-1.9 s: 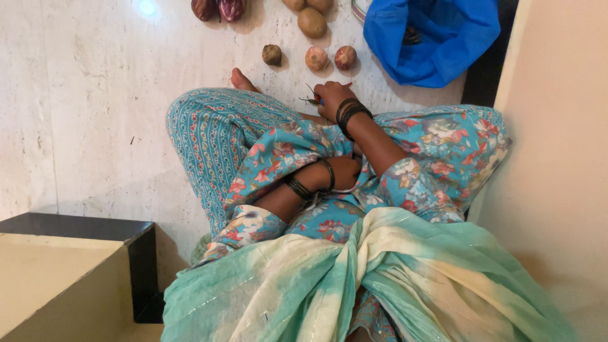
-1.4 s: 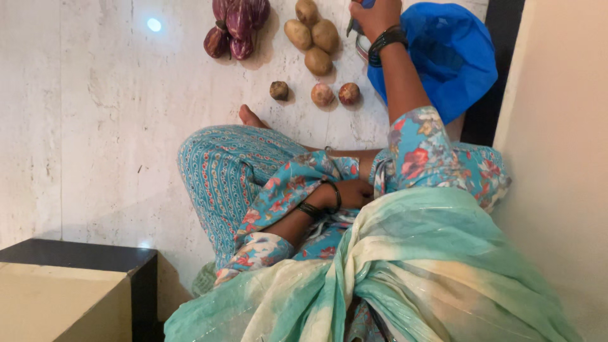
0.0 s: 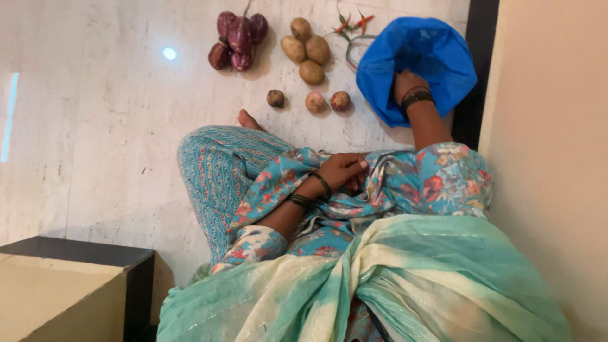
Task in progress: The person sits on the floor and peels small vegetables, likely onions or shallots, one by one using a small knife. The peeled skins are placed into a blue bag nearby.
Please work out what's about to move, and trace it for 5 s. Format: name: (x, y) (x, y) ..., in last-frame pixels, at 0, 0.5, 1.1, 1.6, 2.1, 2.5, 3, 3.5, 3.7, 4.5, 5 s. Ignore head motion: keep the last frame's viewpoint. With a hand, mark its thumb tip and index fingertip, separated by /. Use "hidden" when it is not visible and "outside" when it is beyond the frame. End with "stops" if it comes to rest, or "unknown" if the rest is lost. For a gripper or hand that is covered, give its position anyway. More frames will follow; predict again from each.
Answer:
small dark blue cloth: hidden hidden (360, 135) (352, 135) (343, 135) (343, 136) (349, 135) (350, 135) (341, 134) (348, 137) (349, 132)
left hand: (362, 164)/(363, 172) (329, 129)/(336, 130) (334, 133)/(337, 130) (337, 135)/(337, 135) (333, 132)/(333, 131) (330, 129)/(329, 130) (335, 130)/(335, 132) (338, 131)/(338, 131) (333, 129)/(334, 129) (342, 132)/(340, 133) (326, 126)/(327, 126)
right hand: (397, 79)/(395, 78) (404, 69)/(411, 67) (344, 133)/(347, 126) (335, 137)/(338, 123) (345, 124)/(337, 128) (337, 142)/(336, 127) (342, 136)/(339, 128) (344, 131)/(347, 126) (339, 134)/(335, 129) (344, 128)/(343, 128) (341, 134)/(341, 125)

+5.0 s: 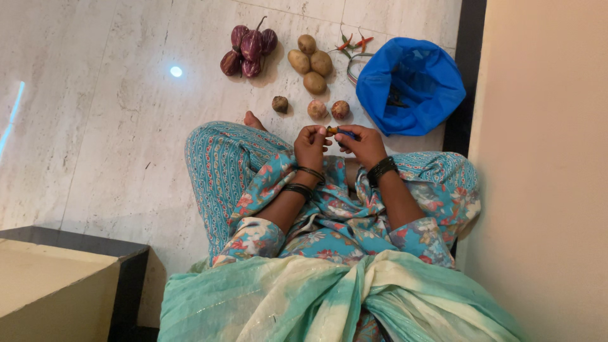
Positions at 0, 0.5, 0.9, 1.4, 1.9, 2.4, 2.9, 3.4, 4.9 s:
small dark blue cloth: (346, 136) (339, 134) (341, 141) (339, 134) (342, 137) (342, 139) (344, 140) (341, 140) (409, 84)
orange-red chili: (332, 131) (332, 133) (328, 133) (330, 133) (329, 133) (329, 133) (332, 135) (329, 134) (357, 34)
left hand: (323, 129)/(324, 130) (331, 134)/(330, 135) (325, 133)/(325, 132) (328, 133)/(327, 133) (327, 133)/(326, 134) (324, 131)/(324, 133) (329, 135)/(329, 135) (327, 133)/(327, 133) (335, 139)/(332, 131)
right hand: (338, 137)/(338, 129) (339, 136)/(336, 123) (337, 137)/(333, 130) (337, 137)/(334, 128) (339, 138)/(337, 129) (338, 139)/(337, 130) (339, 139)/(338, 131) (339, 139)/(337, 131) (411, 84)/(402, 76)

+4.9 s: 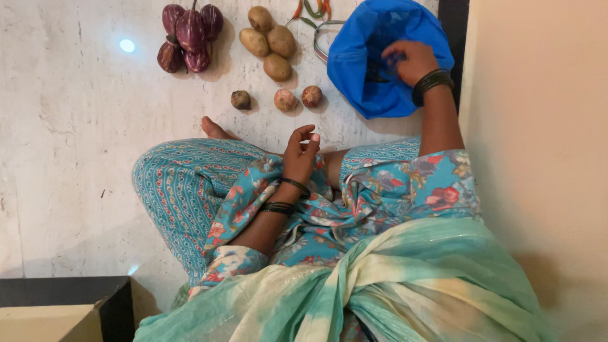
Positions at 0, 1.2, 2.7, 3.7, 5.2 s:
small dark blue cloth: (393, 60) (343, 132) (311, 137) (316, 130) (314, 135)
small dark green chili: hidden (332, 132) (299, 134) (307, 131) (302, 128)
left hand: (317, 138)/(313, 128) (313, 130)/(315, 124) (313, 138)/(312, 140) (307, 134)/(304, 126) (304, 132)/(305, 130)
right hand: (396, 60)/(385, 52) (331, 116)/(336, 108) (313, 142)/(306, 129) (317, 133)/(314, 118) (310, 146)/(306, 129)

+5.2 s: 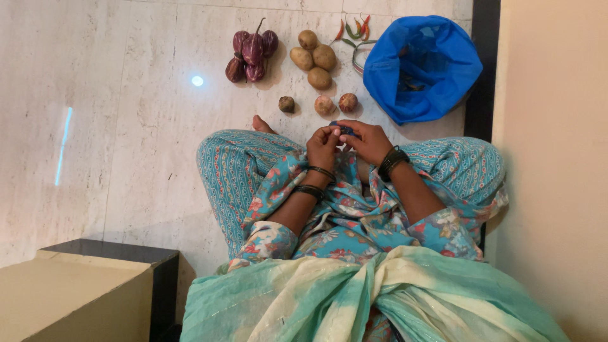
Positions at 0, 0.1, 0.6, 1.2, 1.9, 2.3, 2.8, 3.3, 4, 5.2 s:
small dark blue cloth: (345, 129) (350, 133) (343, 123) (348, 132) (347, 132) (350, 133) (350, 132) (349, 132) (349, 132) (405, 81)
small dark green chili: (335, 125) (343, 131) (339, 129) (339, 133) (336, 128) (340, 127) (341, 128) (339, 127) (339, 127) (345, 149)
left hand: (337, 130)/(338, 130) (338, 130)/(338, 130) (338, 131)/(337, 132) (339, 133)/(337, 133) (338, 133)/(336, 132) (338, 132)/(336, 131) (333, 130)/(332, 133) (339, 131)/(337, 133) (337, 132)/(336, 132) (373, 160)/(369, 158)
right hand: (341, 139)/(338, 124) (342, 137)/(340, 129) (343, 135)/(343, 118) (345, 133)/(344, 128) (341, 136)/(339, 125) (345, 135)/(344, 126) (345, 132)/(347, 127) (347, 136)/(345, 126) (346, 137)/(345, 127) (403, 72)/(402, 74)

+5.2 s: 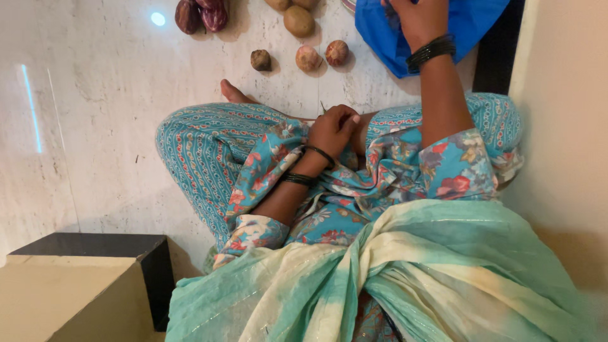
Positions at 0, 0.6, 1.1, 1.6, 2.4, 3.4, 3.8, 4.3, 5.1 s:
small dark blue cloth: (391, 11) hidden hidden (348, 103) (324, 86) (331, 96) (339, 82) (337, 83) (334, 85)
small dark green chili: (324, 108) (328, 95) (332, 84) (333, 106) (321, 93) (319, 92) (333, 98) (315, 90) (324, 87)
left hand: (357, 119)/(353, 117) (376, 176)/(372, 172) (351, 123)/(347, 125) (327, 99)/(329, 99) (320, 93)/(319, 87) (320, 95)/(318, 89) (327, 100)/(326, 95) (317, 92)/(313, 88) (318, 91)/(314, 88)
right hand: outside/(388, 2) (330, 118)/(339, 107) (331, 94)/(336, 87) (336, 100)/(339, 94) (326, 92)/(322, 77) (326, 96)/(323, 84) (336, 79)/(334, 61) (319, 93)/(317, 84) (332, 90)/(331, 76)

